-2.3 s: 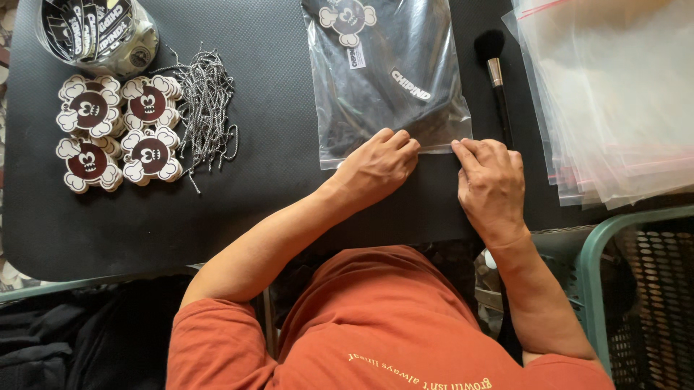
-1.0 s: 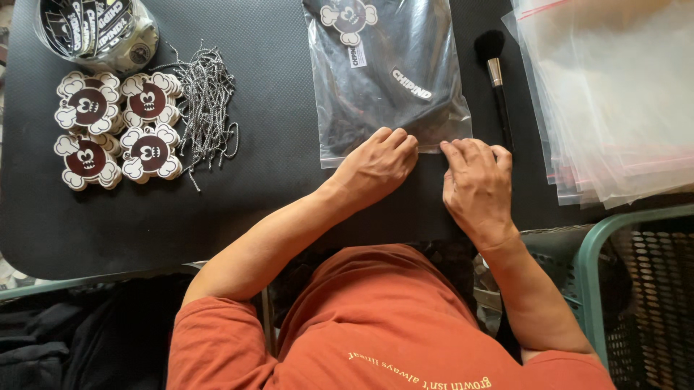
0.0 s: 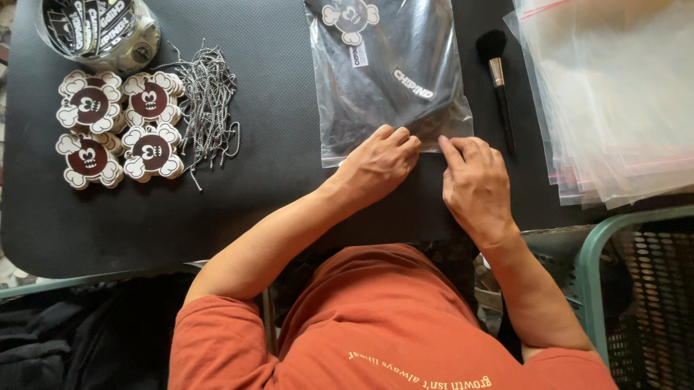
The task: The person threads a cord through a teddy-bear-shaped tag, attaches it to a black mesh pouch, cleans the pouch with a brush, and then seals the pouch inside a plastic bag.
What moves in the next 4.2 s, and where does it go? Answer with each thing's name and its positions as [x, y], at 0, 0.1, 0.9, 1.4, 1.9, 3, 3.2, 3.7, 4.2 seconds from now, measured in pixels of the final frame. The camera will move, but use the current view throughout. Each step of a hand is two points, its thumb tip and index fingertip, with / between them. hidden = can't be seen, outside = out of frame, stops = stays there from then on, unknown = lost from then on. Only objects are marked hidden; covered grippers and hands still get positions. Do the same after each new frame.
left hand: [414, 155]/[409, 158] [414, 156]/[409, 159] [414, 155]/[410, 159] [412, 155]/[410, 158] [410, 153]/[409, 154] [397, 151]/[395, 158] [397, 152]/[395, 159] [397, 156]/[398, 160] [351, 147]/[349, 136]
right hand: [453, 165]/[441, 142] [450, 168]/[437, 145] [441, 169]/[428, 148] [450, 164]/[436, 142] [458, 160]/[449, 139] [438, 165]/[425, 148] [438, 165]/[425, 148] [437, 168]/[420, 149] [435, 174]/[419, 150]

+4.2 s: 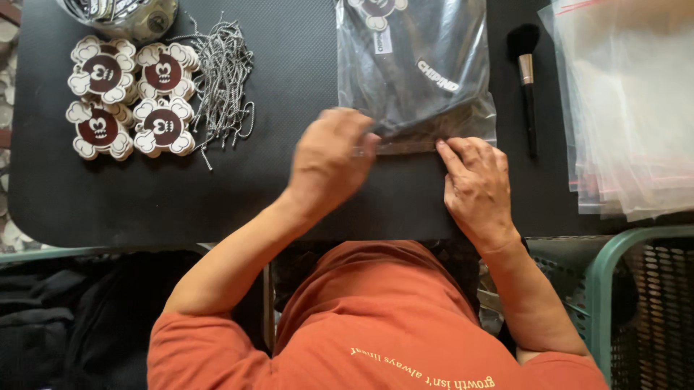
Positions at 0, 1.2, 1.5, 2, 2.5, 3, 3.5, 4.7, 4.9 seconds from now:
left hand: [370, 137]/[370, 125] [340, 149]/[326, 140] [349, 152]/[346, 153] [347, 159]/[352, 151] [349, 164]/[358, 147] [354, 163]/[360, 148] [360, 160]/[368, 148] [374, 162]/[378, 148] [376, 161]/[388, 144]

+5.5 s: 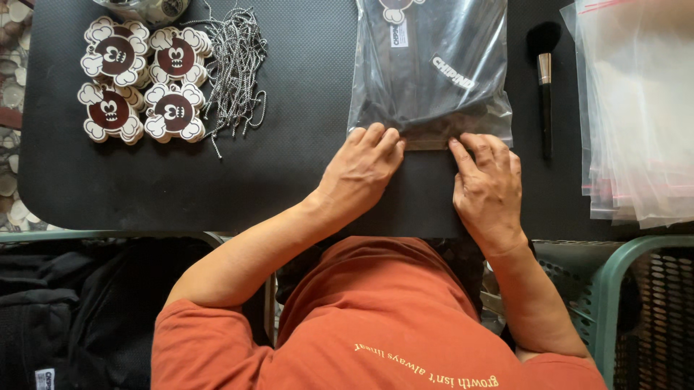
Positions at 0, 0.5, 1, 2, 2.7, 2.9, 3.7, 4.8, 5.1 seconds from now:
clear zip bag containing black pouch: [430, 54] [431, 54] [431, 54] [430, 53] [429, 50] [428, 50] [467, 80] [438, 114] [422, 123]
left hand: [394, 154]/[402, 145] [399, 160]/[414, 145] [404, 157]/[414, 151] [356, 159]/[356, 126] [458, 141]/[458, 137] [460, 135]/[454, 139] [498, 122]/[491, 79] [392, 69]/[364, 84] [365, 2]/[365, 10]
right hand: [466, 169]/[452, 143] [464, 164]/[444, 142] [460, 163]/[435, 143] [505, 137]/[523, 111] [507, 132]/[515, 119] [512, 129]/[518, 122] [525, 134]/[541, 120] [428, 7]/[440, 3] [382, 16]/[391, 1]

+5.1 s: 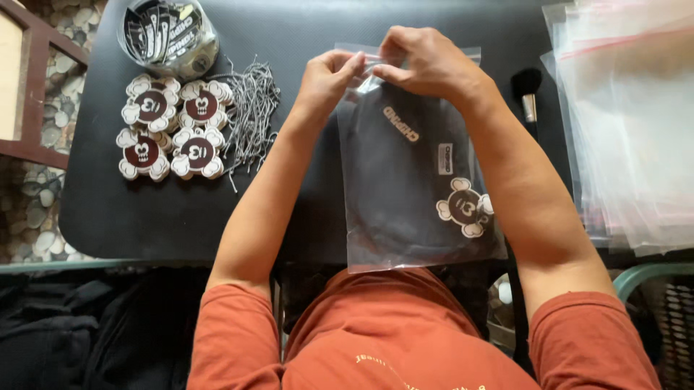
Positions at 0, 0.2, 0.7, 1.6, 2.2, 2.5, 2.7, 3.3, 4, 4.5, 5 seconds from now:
left hand: [364, 58]/[364, 64] [350, 61]/[350, 63] [410, 58]/[383, 55] [419, 47]/[398, 57] [408, 45]/[400, 56] [406, 46]/[401, 56] [403, 50]/[398, 56] [406, 45]/[399, 60] [406, 50]/[402, 57] [407, 54]/[404, 60] [402, 44]/[397, 63]
right hand: [378, 69]/[386, 57] [435, 34]/[441, 35] [445, 47]/[455, 35] [463, 33]/[455, 28] [463, 39]/[468, 49] [461, 42]/[463, 47] [459, 44]/[459, 48] [452, 44]/[451, 48] stops

